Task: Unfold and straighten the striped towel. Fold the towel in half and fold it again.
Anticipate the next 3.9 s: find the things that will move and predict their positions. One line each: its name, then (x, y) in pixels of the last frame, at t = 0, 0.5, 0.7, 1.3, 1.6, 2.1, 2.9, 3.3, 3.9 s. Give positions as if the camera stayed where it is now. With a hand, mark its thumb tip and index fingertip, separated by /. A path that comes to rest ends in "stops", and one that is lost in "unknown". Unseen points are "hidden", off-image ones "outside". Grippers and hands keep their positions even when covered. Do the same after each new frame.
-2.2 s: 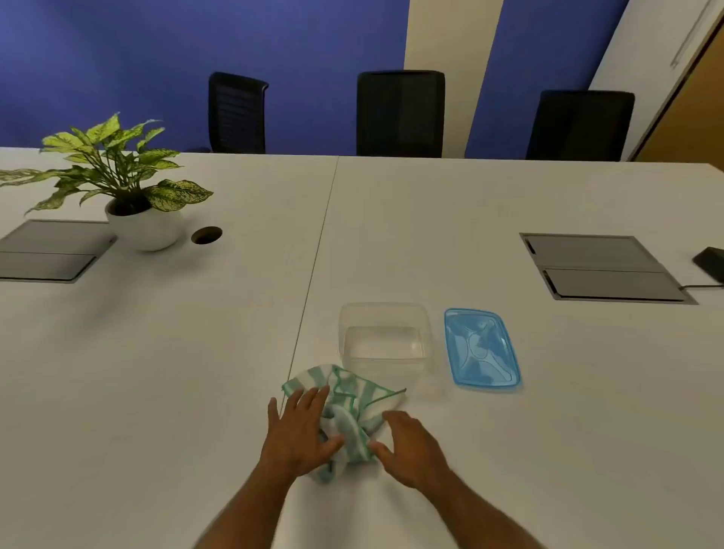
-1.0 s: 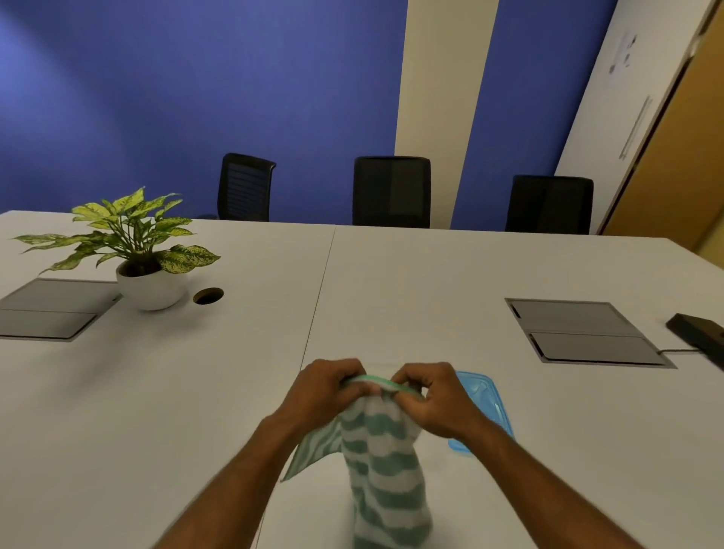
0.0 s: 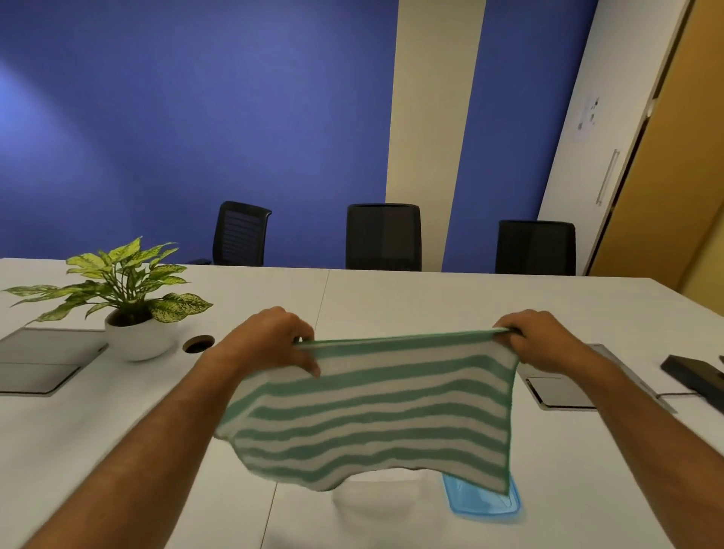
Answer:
green and white striped towel: (379, 408) (398, 390) (388, 391) (373, 396) (390, 385) (404, 371) (409, 348) (399, 333) (402, 356)
left hand: (323, 372)/(308, 360) (277, 343)/(266, 350) (307, 308)/(294, 318) (405, 235)/(398, 247) (412, 241)/(388, 225) (405, 293)/(392, 284) (314, 251)/(295, 252) (292, 216)/(288, 219) (377, 219)/(369, 234)
right hand: (503, 333)/(494, 341) (523, 314)/(521, 318) (496, 327)/(495, 330) (378, 288)/(385, 250) (386, 271)/(380, 272) (424, 227)/(424, 230) (519, 198)/(516, 202) (526, 206)/(524, 208) (441, 219)/(445, 227)

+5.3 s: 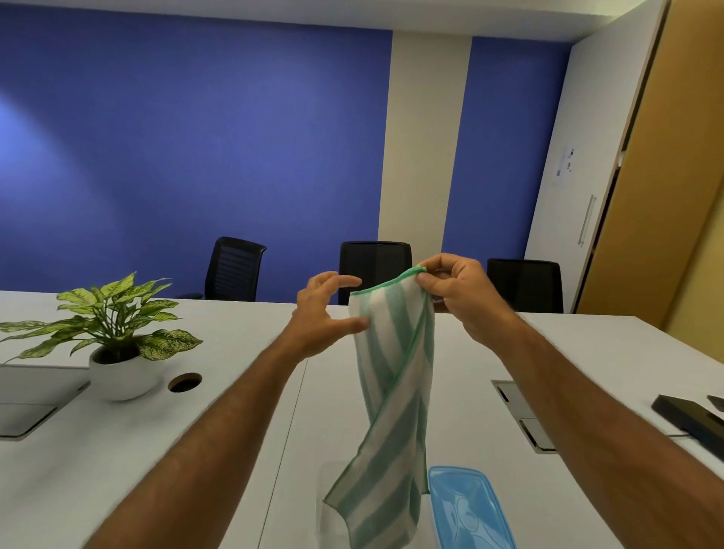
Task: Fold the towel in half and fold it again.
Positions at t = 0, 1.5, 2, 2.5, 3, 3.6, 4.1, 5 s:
green and white striped towel: (394, 408) (396, 420) (387, 423) (351, 403) (329, 373) (326, 378) (331, 376) (358, 433)
left hand: (370, 320)/(359, 284) (416, 312)/(400, 289) (430, 275)/(423, 279) (409, 234)/(402, 238) (341, 189)/(338, 195) (272, 210)/(265, 220) (237, 243)/(239, 249) (236, 334)/(233, 328)
right hand: (417, 274)/(413, 274) (416, 319)/(419, 312) (412, 349)/(419, 344) (385, 411)/(378, 411) (379, 471)/(383, 468) (423, 474)/(441, 470) (457, 446)/(458, 443) (485, 411)/(494, 399)

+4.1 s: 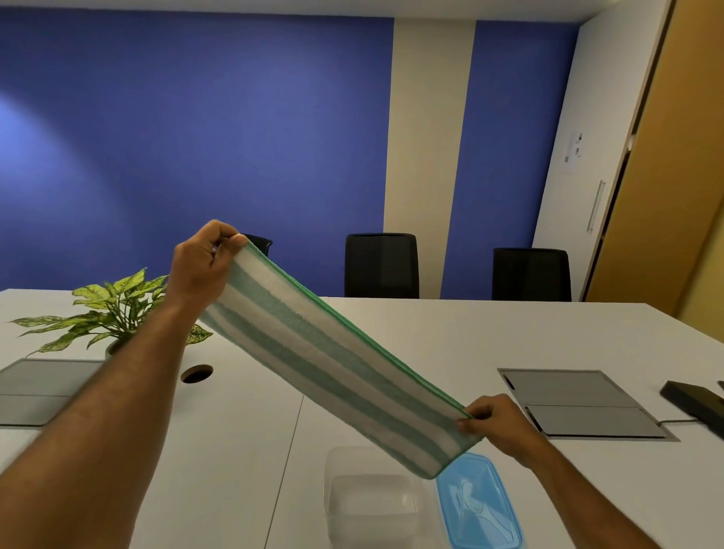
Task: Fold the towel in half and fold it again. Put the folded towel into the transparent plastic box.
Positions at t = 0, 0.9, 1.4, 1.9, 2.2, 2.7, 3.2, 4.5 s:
green and white striped towel: (334, 362) (361, 417) (381, 407) (383, 400) (389, 400) (387, 405) (382, 418) (379, 418)
left hand: (240, 235)/(242, 241) (242, 324)/(239, 318) (276, 367)/(277, 359) (266, 411)/(269, 359) (267, 428)/(271, 363) (264, 435)/(265, 370) (297, 404)/(292, 344) (396, 358)/(386, 320)
right hand: (459, 429)/(460, 426) (486, 396)/(495, 384) (504, 375)/(491, 369) (509, 413)/(496, 376) (525, 422)/(502, 378) (528, 421)/(502, 376) (491, 391)/(473, 346) (389, 381)/(385, 331)

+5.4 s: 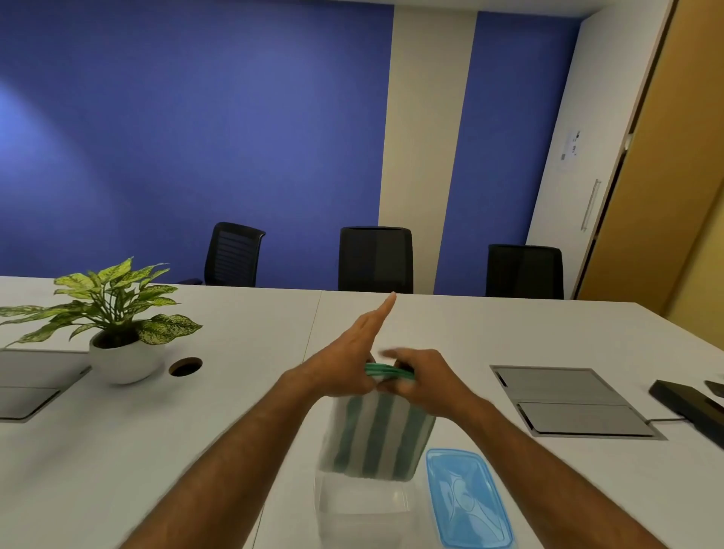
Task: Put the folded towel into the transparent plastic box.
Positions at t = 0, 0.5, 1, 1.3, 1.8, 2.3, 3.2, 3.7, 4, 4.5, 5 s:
green and white striped towel: (379, 424) (367, 421) (389, 406) (401, 388) (395, 391) (389, 385) (393, 388) (394, 398) (394, 399) stops
left hand: (389, 380)/(395, 295) (377, 382)/(370, 376) (360, 401)/(354, 382) (341, 407)/(333, 387) (339, 365)/(328, 355) (321, 342)/(311, 341) (336, 409)/(343, 344) (334, 425)/(342, 353) (351, 431)/(347, 347) (407, 419)/(384, 339) (417, 433)/(409, 351)
right hand: (378, 382)/(379, 347) (387, 375)/(388, 364) (407, 341)/(402, 338) (432, 330)/(426, 324) (456, 350)/(454, 345) (464, 352)/(472, 359) (454, 403)/(447, 341) (456, 414)/(442, 351) (444, 413)/(434, 346) (395, 411)/(395, 338) (360, 393)/(382, 342)

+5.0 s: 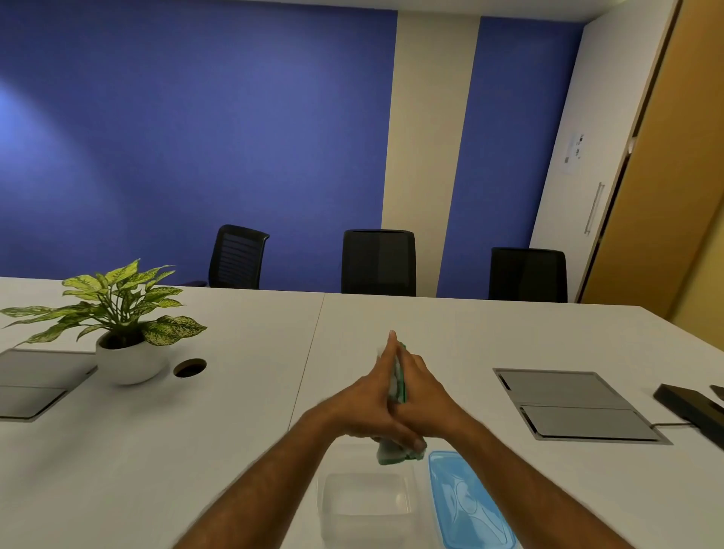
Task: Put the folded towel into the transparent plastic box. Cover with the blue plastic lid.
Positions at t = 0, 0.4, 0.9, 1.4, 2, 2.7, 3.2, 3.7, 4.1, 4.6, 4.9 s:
green and white striped towel: (398, 405) (395, 401) (379, 400) (382, 426) (382, 397) (374, 448) (367, 471) (366, 486) (368, 485) (360, 490) (360, 490)
left hand: (419, 434)/(412, 353) (410, 395)/(371, 333) (388, 392)/(364, 366) (399, 428)/(392, 388) (346, 390)/(323, 382) (352, 475)/(352, 432) (348, 493)/(347, 456) (350, 492)/(345, 465) (350, 487)/(351, 462) (466, 481)/(437, 445) (469, 517)/(451, 464)
right hand: (363, 395)/(385, 344) (401, 385)/(421, 333) (401, 386)/(424, 343) (390, 397)/(404, 347) (410, 393)/(420, 372) (409, 464)/(395, 426) (400, 482)/(385, 452) (393, 500)/(382, 471) (388, 497)/(381, 457) (488, 492)/(492, 479) (499, 510)/(512, 497)

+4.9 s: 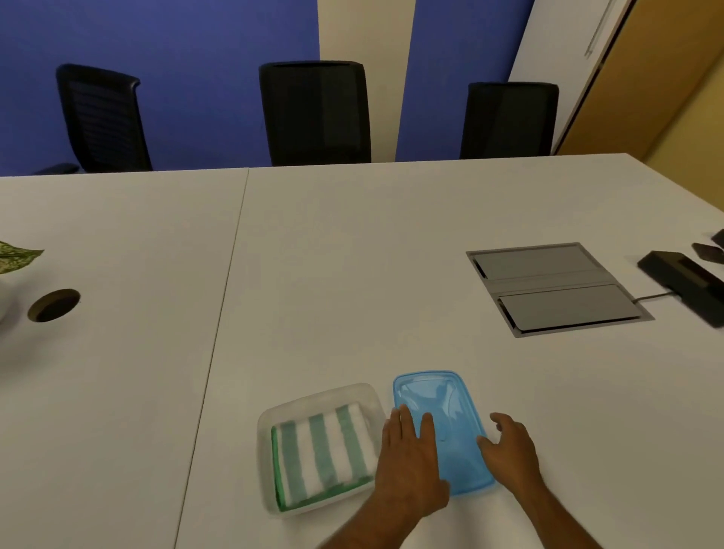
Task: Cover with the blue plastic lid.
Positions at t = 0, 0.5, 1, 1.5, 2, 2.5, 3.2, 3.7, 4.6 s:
blue plastic lid: (445, 431) (442, 432) (440, 429) (416, 387) (341, 421) (309, 449) stops
left hand: (447, 478)/(423, 409) (448, 498)/(425, 420) (461, 452)/(410, 416) (347, 361)/(381, 371) (279, 436)/(290, 413) (255, 448)/(230, 436) (270, 437)/(246, 435) (250, 413)/(243, 427) (278, 445)/(243, 423)
right hand: (478, 442)/(492, 420) (483, 456)/(483, 425) (481, 452)/(478, 423) (453, 415)/(441, 396) (370, 439)/(380, 385) (342, 438)/(353, 407) (337, 441)/(354, 427) (343, 441)/(363, 434) (344, 436)/(366, 432)

